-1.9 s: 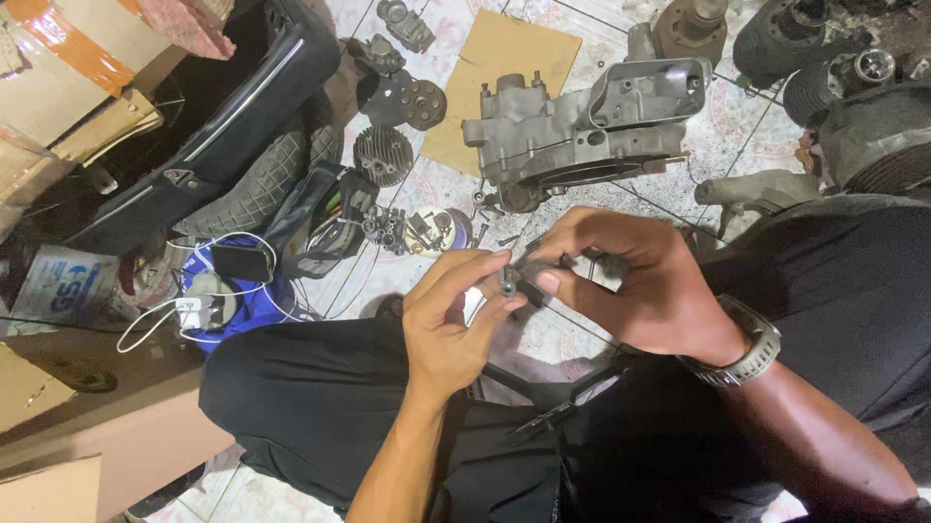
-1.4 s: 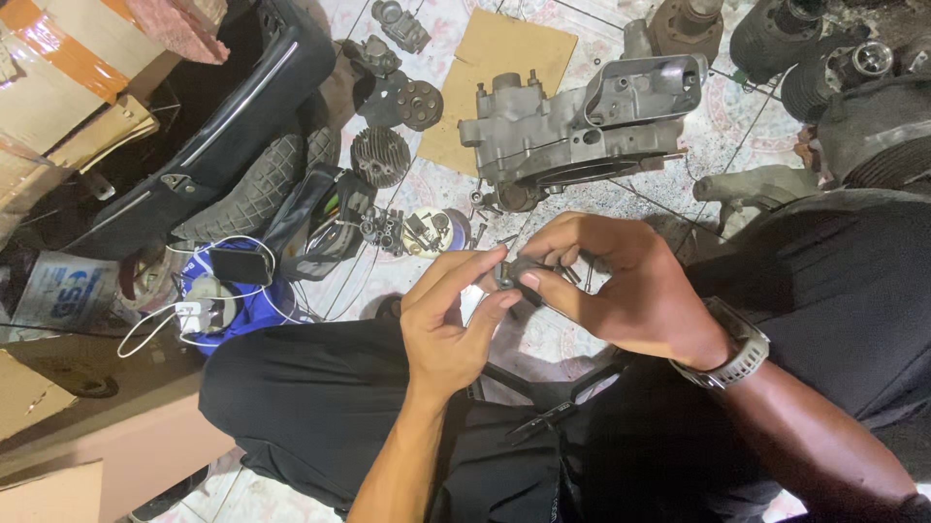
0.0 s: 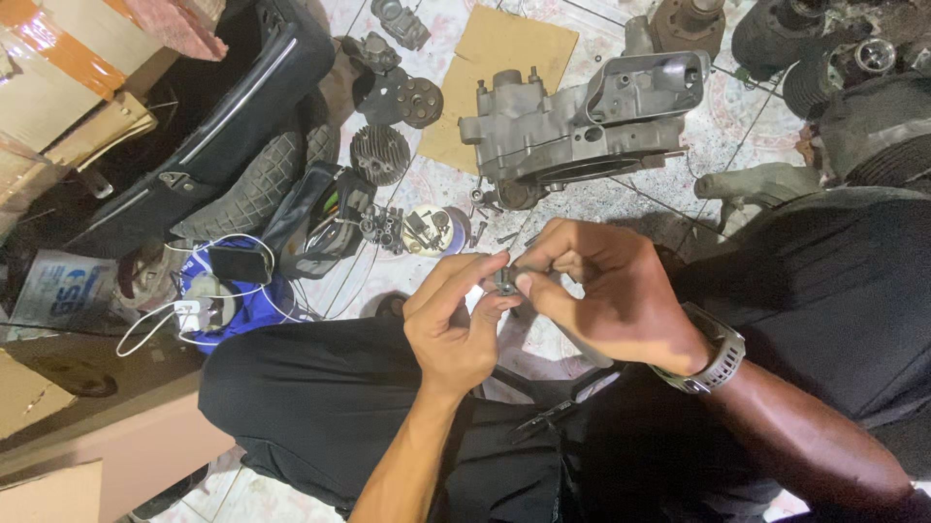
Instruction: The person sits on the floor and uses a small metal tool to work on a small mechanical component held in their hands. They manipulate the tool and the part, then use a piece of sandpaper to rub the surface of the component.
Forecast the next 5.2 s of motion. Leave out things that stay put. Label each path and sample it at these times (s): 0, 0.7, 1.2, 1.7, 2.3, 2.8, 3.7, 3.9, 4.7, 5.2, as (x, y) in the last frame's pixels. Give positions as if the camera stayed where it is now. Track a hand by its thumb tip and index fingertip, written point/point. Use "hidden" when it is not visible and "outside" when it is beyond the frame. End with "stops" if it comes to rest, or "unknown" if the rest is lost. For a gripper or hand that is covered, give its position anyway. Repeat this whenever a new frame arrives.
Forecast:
small metal component: (503, 282) (502, 283) (500, 282) (507, 286) (497, 287) (511, 292) (515, 291) (504, 289) (487, 271) (500, 271)
folded dark sandpaper: (527, 275) (525, 273) (525, 275) (532, 279) (536, 284) (536, 285) (539, 278) (532, 266) (480, 226) (507, 235)
left hand: (501, 282)/(502, 259) (499, 285)/(497, 262) (498, 285)/(496, 262) (505, 290)/(503, 266) (489, 289)/(495, 266) (508, 301)/(506, 270) (505, 298)/(511, 271) (501, 292)/(501, 269) (492, 281)/(480, 250) (503, 285)/(495, 250)
right hand: (522, 278)/(528, 278) (517, 274)/(527, 277) (516, 282)/(525, 279) (521, 281)/(530, 278) (527, 288)/(542, 292) (526, 292)/(540, 295) (529, 285)/(548, 287) (544, 278)/(543, 261) (530, 270)/(528, 232) (517, 266)/(534, 250)

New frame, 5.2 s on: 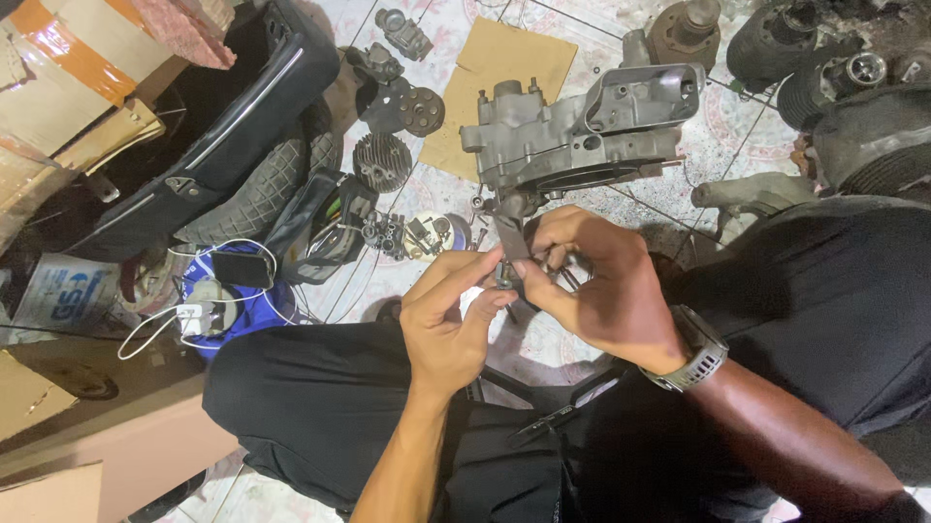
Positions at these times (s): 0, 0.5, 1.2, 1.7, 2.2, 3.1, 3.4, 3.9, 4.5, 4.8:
small metal component: (503, 273) (484, 271) (496, 271) (496, 273) (510, 279) (506, 282) (510, 279) (527, 287) stops
folded dark sandpaper: (511, 238) (536, 214) (515, 238) (516, 245) (530, 244) (538, 241) (531, 243) (552, 235) (556, 249) (554, 245)
left hand: (506, 286)/(498, 253) (490, 286)/(476, 247) (503, 284)/(491, 250) (502, 282)/(488, 252) (509, 286)/(502, 270) (498, 284)/(495, 268) (507, 283)/(502, 264) (524, 296)/(520, 279) (525, 298)/(513, 289) (524, 294)/(514, 288)
right hand: (520, 269)/(536, 253) (537, 249)/(552, 242) (524, 269)/(531, 248) (519, 283)/(526, 252) (522, 280)/(547, 278) (531, 272)/(549, 274) (530, 279)/(584, 279) (546, 266)/(571, 267) (546, 276)/(595, 285) (546, 274)/(589, 278)

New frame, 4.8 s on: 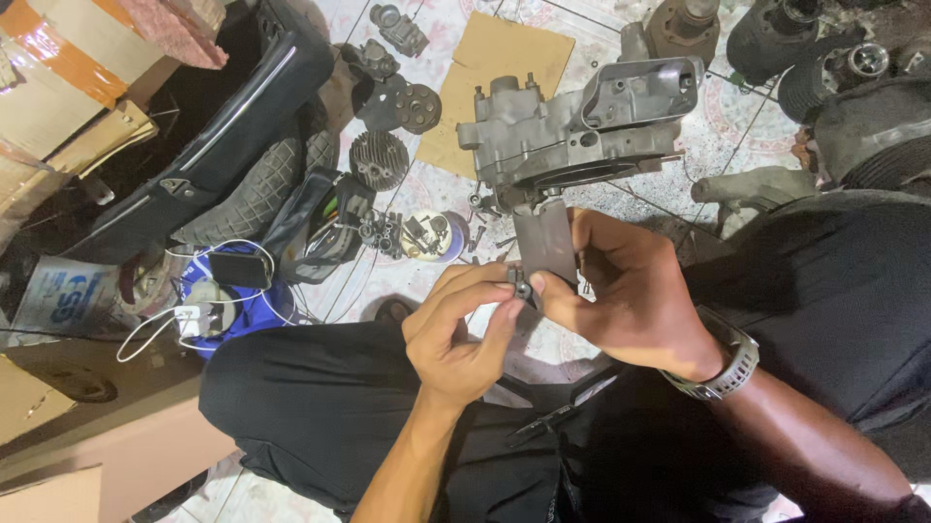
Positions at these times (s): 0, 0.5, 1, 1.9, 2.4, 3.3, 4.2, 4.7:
small metal component: (519, 283) (501, 273) (498, 268) (496, 273) stops
folded dark sandpaper: (545, 247) (532, 258) (527, 263) (523, 282) (533, 252) (528, 240) (533, 252) (526, 256)
left hand: (515, 298)/(506, 292) (504, 292)/(498, 289) (498, 286)/(489, 284) (492, 290)/(485, 287) (500, 289)/(486, 248) (507, 285)/(493, 254) (491, 287)/(496, 256) (500, 286)/(520, 264)
right hand: (538, 277)/(582, 281) (518, 281)/(567, 284) (519, 286)/(560, 280) (520, 279)/(542, 295) (520, 286)/(534, 276) (522, 265)/(559, 284) (530, 280)/(554, 288) (522, 279)/(541, 280)

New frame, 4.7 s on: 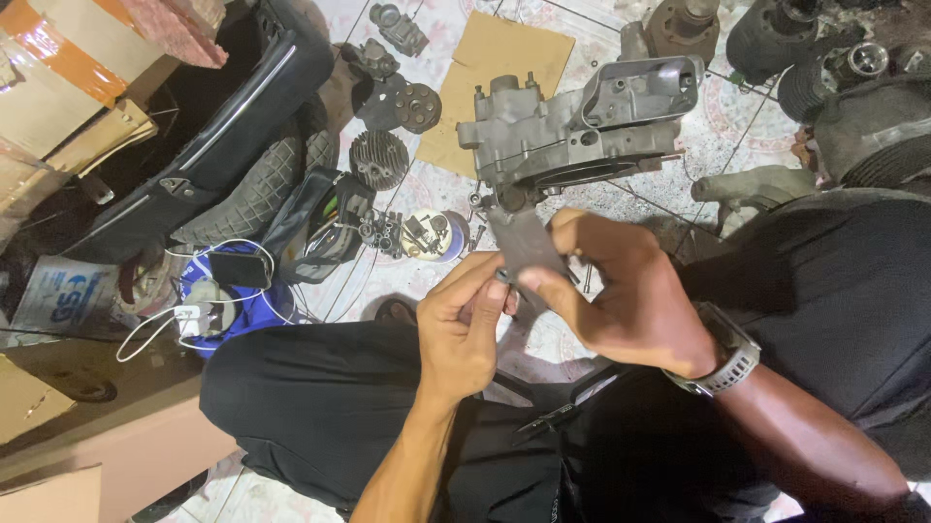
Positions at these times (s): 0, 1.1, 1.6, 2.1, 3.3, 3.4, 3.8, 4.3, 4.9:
folded dark sandpaper: (528, 253) (556, 225) (525, 236) (521, 249) (532, 249) (545, 234) (537, 246) (533, 245) (541, 230)
left hand: (502, 283)/(522, 262) (493, 276)/(510, 257) (495, 276)/(497, 260) (493, 277)/(493, 264) (489, 280)/(489, 267) (490, 280)/(490, 264) (488, 282)/(497, 265) (486, 288)/(499, 273) (487, 279)/(500, 265)
right hand: (524, 276)/(544, 277) (551, 251)/(570, 260) (525, 269)/(548, 280) (518, 279)/(546, 286) (521, 273)/(527, 269) (532, 261)/(551, 260) (535, 268)/(570, 279) (539, 273)/(567, 281) (543, 266)/(559, 268)

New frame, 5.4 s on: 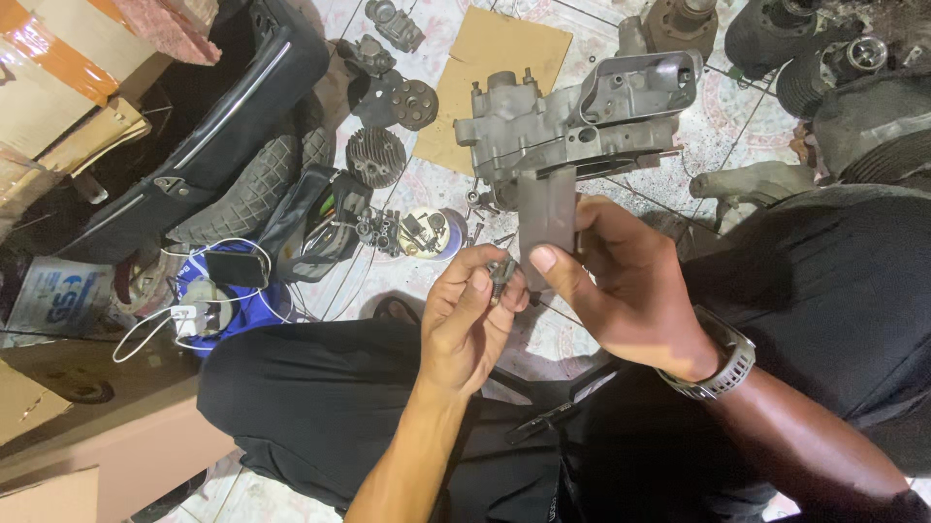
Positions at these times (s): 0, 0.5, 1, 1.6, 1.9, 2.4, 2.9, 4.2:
small metal component: (502, 276) (495, 273) (501, 268) (506, 272) (506, 273) (512, 293) (503, 284) (509, 280)
folded dark sandpaper: (547, 224) (553, 215) (553, 214) (538, 211) (536, 212) (627, 144) (625, 177) (536, 238)
left hand: (485, 278)/(501, 256) (480, 273)/(495, 252) (492, 282)/(501, 255) (500, 280)/(497, 265) (499, 280)/(496, 272) (530, 290)/(531, 280) (491, 292)/(500, 265) (506, 289)/(502, 273)
right hand: (544, 260)/(548, 242) (537, 269)/(552, 229) (531, 263)/(543, 256) (526, 262)/(567, 274) (525, 261)/(565, 270) (559, 210)/(570, 190) (567, 239)/(597, 239) (532, 274)/(569, 274)

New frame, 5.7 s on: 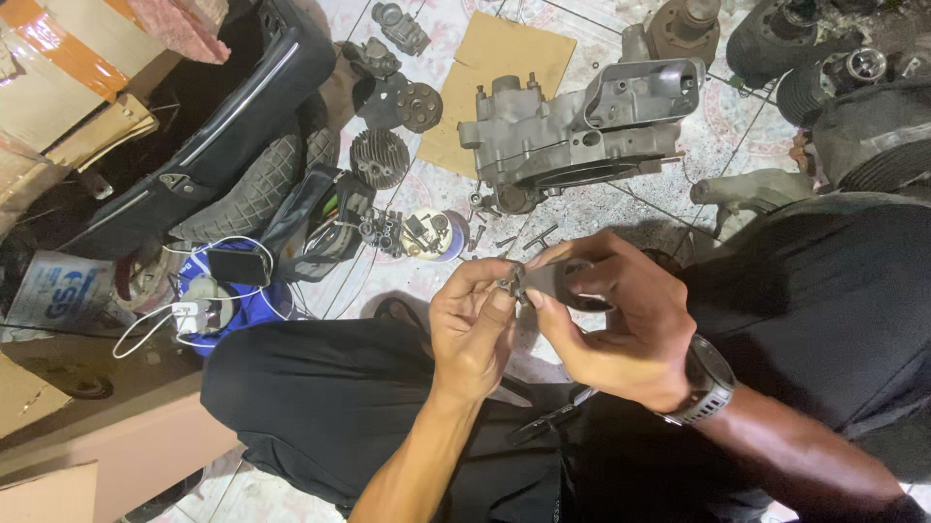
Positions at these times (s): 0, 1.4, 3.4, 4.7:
folded dark sandpaper: (567, 276) (591, 263) (560, 300) (634, 265)
right hand: (535, 288)/(573, 297) (533, 285)/(526, 289) (560, 296)/(560, 273) (563, 290)/(554, 281)

